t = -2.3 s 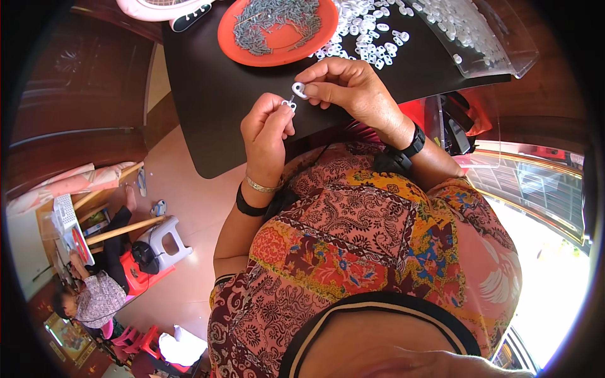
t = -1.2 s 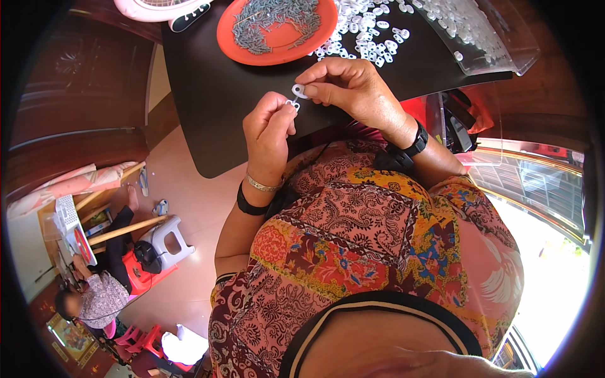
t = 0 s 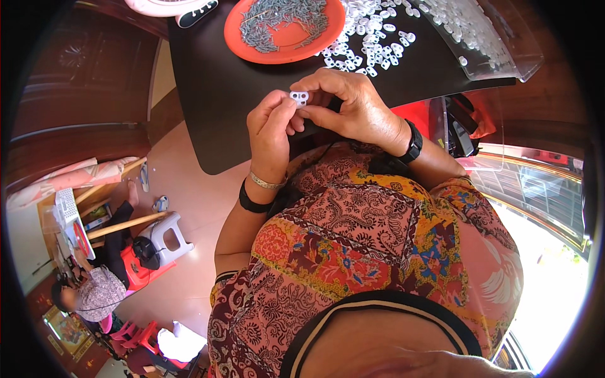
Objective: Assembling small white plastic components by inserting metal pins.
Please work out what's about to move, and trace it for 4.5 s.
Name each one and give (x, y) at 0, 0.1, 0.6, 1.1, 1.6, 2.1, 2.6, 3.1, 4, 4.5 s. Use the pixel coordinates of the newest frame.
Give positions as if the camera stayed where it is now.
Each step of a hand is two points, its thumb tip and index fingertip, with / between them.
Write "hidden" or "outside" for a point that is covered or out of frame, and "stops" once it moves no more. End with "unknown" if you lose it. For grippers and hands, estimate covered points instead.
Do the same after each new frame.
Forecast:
white plastic oval shell: (299, 96) (299, 98) (300, 99) (302, 102) (301, 104) (301, 60) hidden hidden hidden hidden
white plastic two-hole insert: hidden hidden hidden hidden hidden hidden hidden hidden (402, 36) (298, 99)
right hand: (305, 110)/(299, 91) (304, 111)/(298, 92) (301, 113)/(296, 92) (301, 112)/(298, 100) (301, 115)/(296, 100) (299, 78)/(292, 53) outside (412, 39)/(412, 35) (402, 36)/(398, 30) (307, 100)/(305, 95)

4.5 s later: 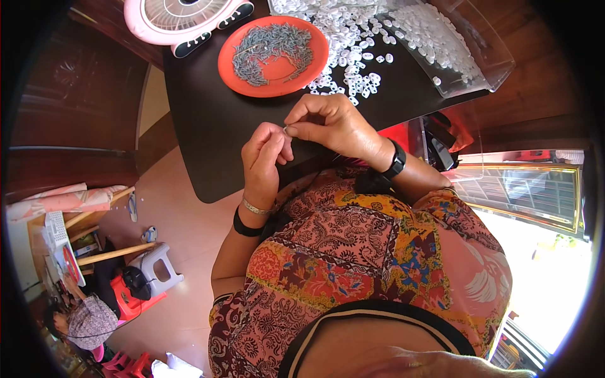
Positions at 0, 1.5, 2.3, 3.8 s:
right hand: (294, 131)/(292, 127) (297, 141)/(294, 134) (299, 136)/(297, 128) (275, 70)/(271, 66)

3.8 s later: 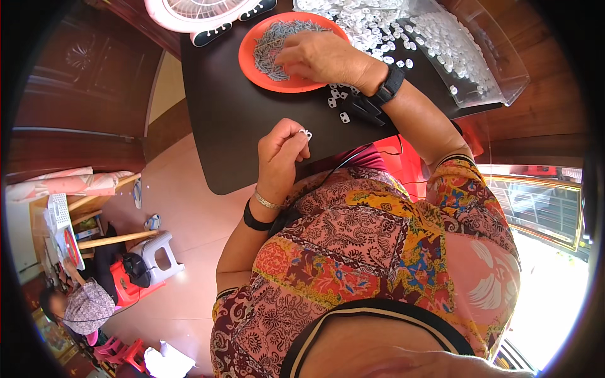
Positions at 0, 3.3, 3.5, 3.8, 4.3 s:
right hand: (293, 67)/(289, 62) (299, 47)/(291, 38) (295, 50)/(275, 30) (320, 221)/(319, 221) (340, 232)/(335, 232)

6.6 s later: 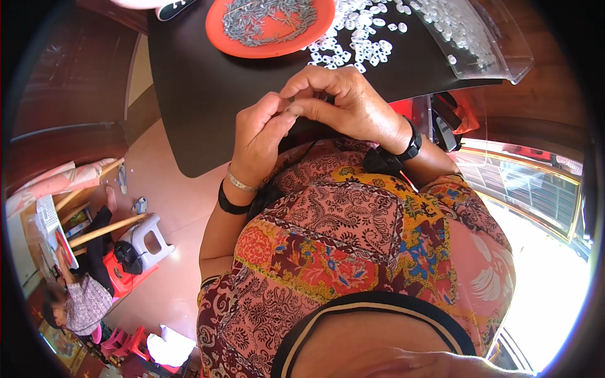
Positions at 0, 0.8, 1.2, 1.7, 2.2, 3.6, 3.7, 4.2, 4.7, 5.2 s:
white plastic oval shell: hidden hidden hidden hidden hidden (326, 72) (322, 74) (293, 92) stops
left hand: (289, 115)/(288, 120) (276, 112)/(279, 118) (277, 111)/(281, 117) (278, 110)/(282, 116) (275, 114)/(279, 118) (277, 111)/(280, 118) stops
right hand: (296, 108)/(293, 100) (380, 66)/(383, 62) (353, 75)/(353, 68) (350, 72)/(351, 64) (371, 52)/(373, 47) (332, 73)/(324, 66) (326, 76)/(321, 67) (302, 91)/(288, 85) stops

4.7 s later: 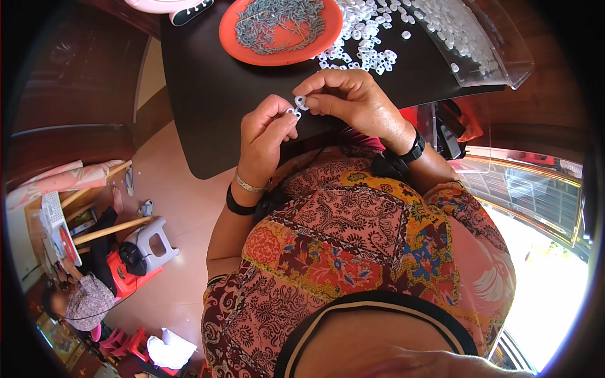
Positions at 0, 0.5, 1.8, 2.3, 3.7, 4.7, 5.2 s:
white plastic two-hole insert: (295, 113) (296, 112) hidden (300, 114) (303, 112) (330, 90) (318, 90)
small metal pin: (298, 107) (298, 107) hidden (302, 108) (306, 107) (335, 83) (323, 85)
white plastic oval shell: (302, 102) (302, 100) (308, 101) (308, 101) (312, 100) (345, 69) (329, 80)
right hand: (309, 103)/(298, 95) (312, 100)/(299, 93) (315, 100)/(303, 93) (316, 100)/(305, 94) (319, 94)/(309, 92) (358, 65)/(335, 58) (341, 72)/(326, 67)

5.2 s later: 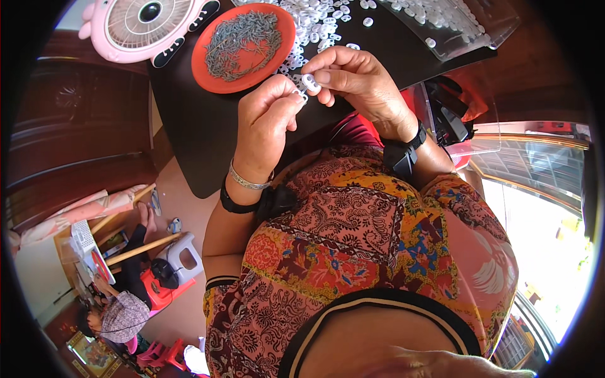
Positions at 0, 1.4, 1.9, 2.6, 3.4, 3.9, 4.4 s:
white plastic oval shell: (311, 83) (308, 91) (307, 96) (304, 104) hidden hidden hidden
left hand: (298, 97)/(296, 111) (293, 87)/(307, 99) (293, 93)/(307, 102) (289, 101)/(300, 115) (277, 109)/(297, 119) (272, 111)/(291, 119) (274, 110)/(291, 120)
right hand: (320, 73)/(305, 71) (309, 108)/(297, 82) (300, 113)/(293, 85) (297, 126)/(294, 99) (329, 45)/(328, 22) (341, 32)/(338, 28) (340, 68)/(339, 60)

